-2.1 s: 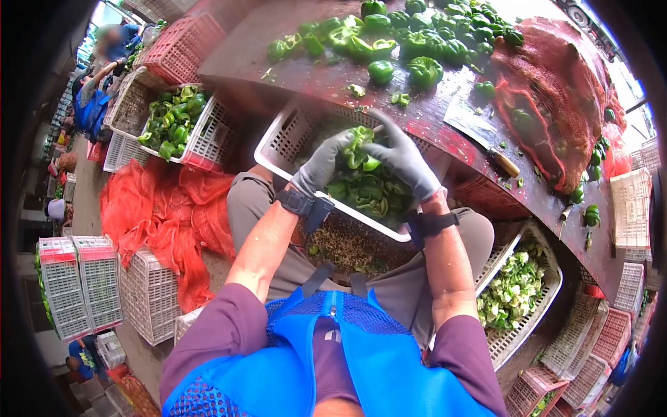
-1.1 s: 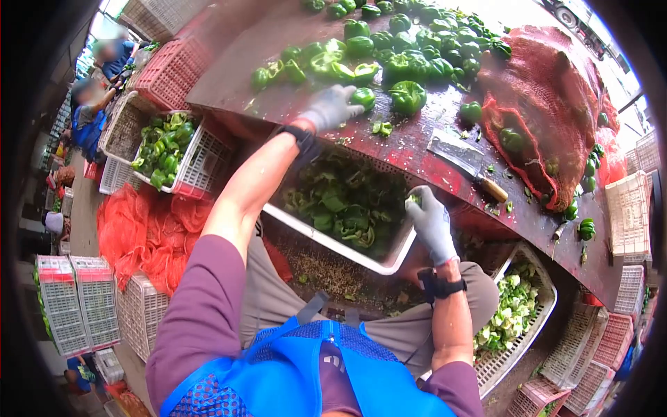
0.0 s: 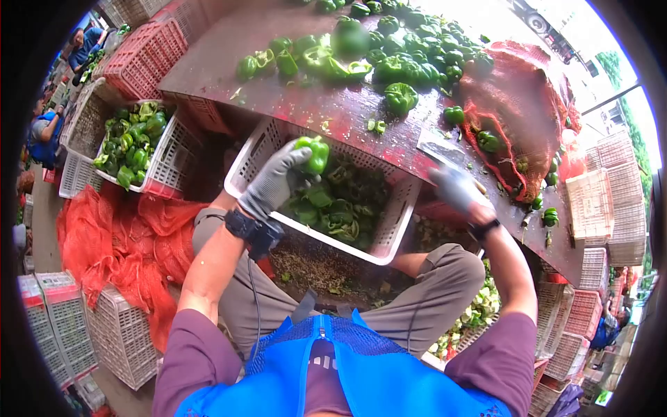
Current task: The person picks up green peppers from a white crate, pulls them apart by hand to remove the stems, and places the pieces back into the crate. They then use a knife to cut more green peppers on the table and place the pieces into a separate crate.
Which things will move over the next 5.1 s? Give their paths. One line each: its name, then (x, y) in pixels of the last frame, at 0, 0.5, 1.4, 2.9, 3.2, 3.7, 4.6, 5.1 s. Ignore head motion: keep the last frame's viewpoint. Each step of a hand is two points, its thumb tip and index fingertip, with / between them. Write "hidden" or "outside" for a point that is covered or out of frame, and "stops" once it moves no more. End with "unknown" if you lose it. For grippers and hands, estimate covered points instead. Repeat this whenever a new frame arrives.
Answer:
small whole green pepper: (311, 154) (322, 211) (332, 216) (349, 202) (343, 190) hidden hidden hidden
split green pepper: (400, 99) (400, 99) (400, 99) (400, 99) (400, 99) (400, 99) (403, 100) (357, 145)
left hand: (305, 151)/(317, 145) (307, 196)/(322, 195) (340, 216)/(321, 193) (348, 202)/(344, 190) (351, 189)/(344, 182) (483, 267)/(498, 232) (355, 171)/(354, 165) (344, 138)/(361, 138)
right hand: (439, 183)/(435, 179) (378, 128)/(379, 113) (353, 183)/(336, 194) (362, 179)/(351, 170) (361, 181)/(351, 182) (354, 204)/(366, 191) (385, 119)/(389, 109) (354, 163)/(356, 143)

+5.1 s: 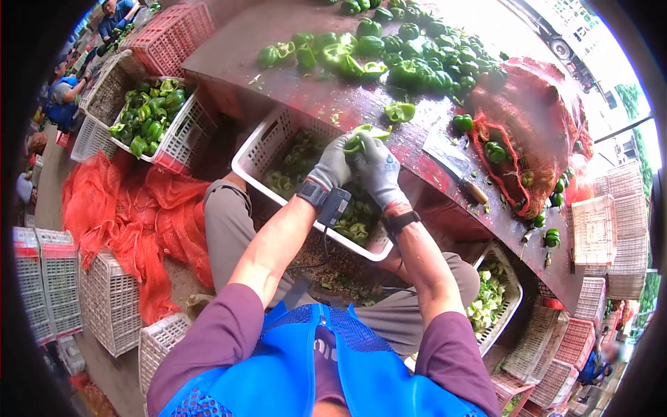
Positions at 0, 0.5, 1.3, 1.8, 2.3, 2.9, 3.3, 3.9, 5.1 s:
split green pepper: (363, 138) (370, 135) (380, 131) (382, 131) (388, 136) (383, 135) (379, 143) hidden hidden
green pepper piece with stem: (398, 112) (398, 112) (398, 112) (398, 112) (398, 112) (398, 112) (398, 112) (398, 112) (366, 158)
left hand: (350, 129)/(367, 131) (346, 130)/(364, 133) (357, 139)/(361, 125) (378, 151)/(378, 135) (374, 149)/(376, 145) (377, 153)/(377, 146) (370, 158)/(370, 152) (371, 178)/(370, 166) (366, 157)/(365, 157)
right hand: (357, 153)/(361, 135) (355, 148)/(362, 140) (419, 151)/(418, 142) (383, 143)/(379, 133) (398, 136)/(401, 133) (383, 149)/(384, 136) (424, 143)/(428, 136) (423, 120)/(417, 106) (370, 157)/(373, 155)

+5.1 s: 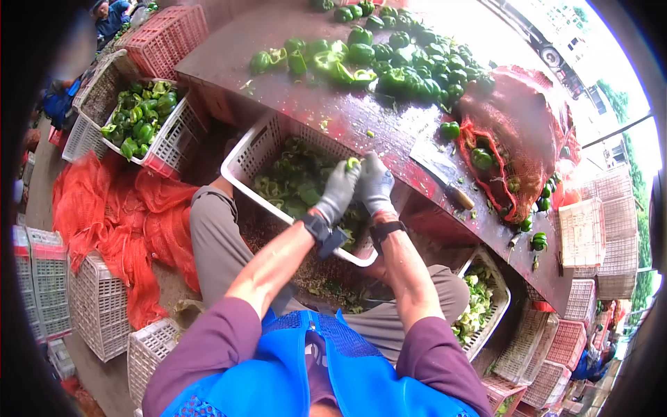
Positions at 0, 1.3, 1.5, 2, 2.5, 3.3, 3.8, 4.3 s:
large cut green pepper: (400, 81) (384, 79) (366, 88) (334, 166) (344, 192) (350, 180) (325, 203) (326, 196)
left hand: (354, 163)/(353, 163) (301, 163)/(308, 167) (300, 143)/(306, 145) (320, 162)/(326, 154) (334, 190)/(333, 172) (324, 177)/(341, 184) (329, 203)/(333, 183) (328, 199)/(337, 182)
right hand: (358, 163)/(361, 162) (383, 87)/(394, 77) (374, 90)/(370, 88) (329, 172)/(347, 150) (365, 171)/(365, 163) (367, 162)/(363, 154) (344, 215)/(344, 183) (333, 199)/(336, 176)

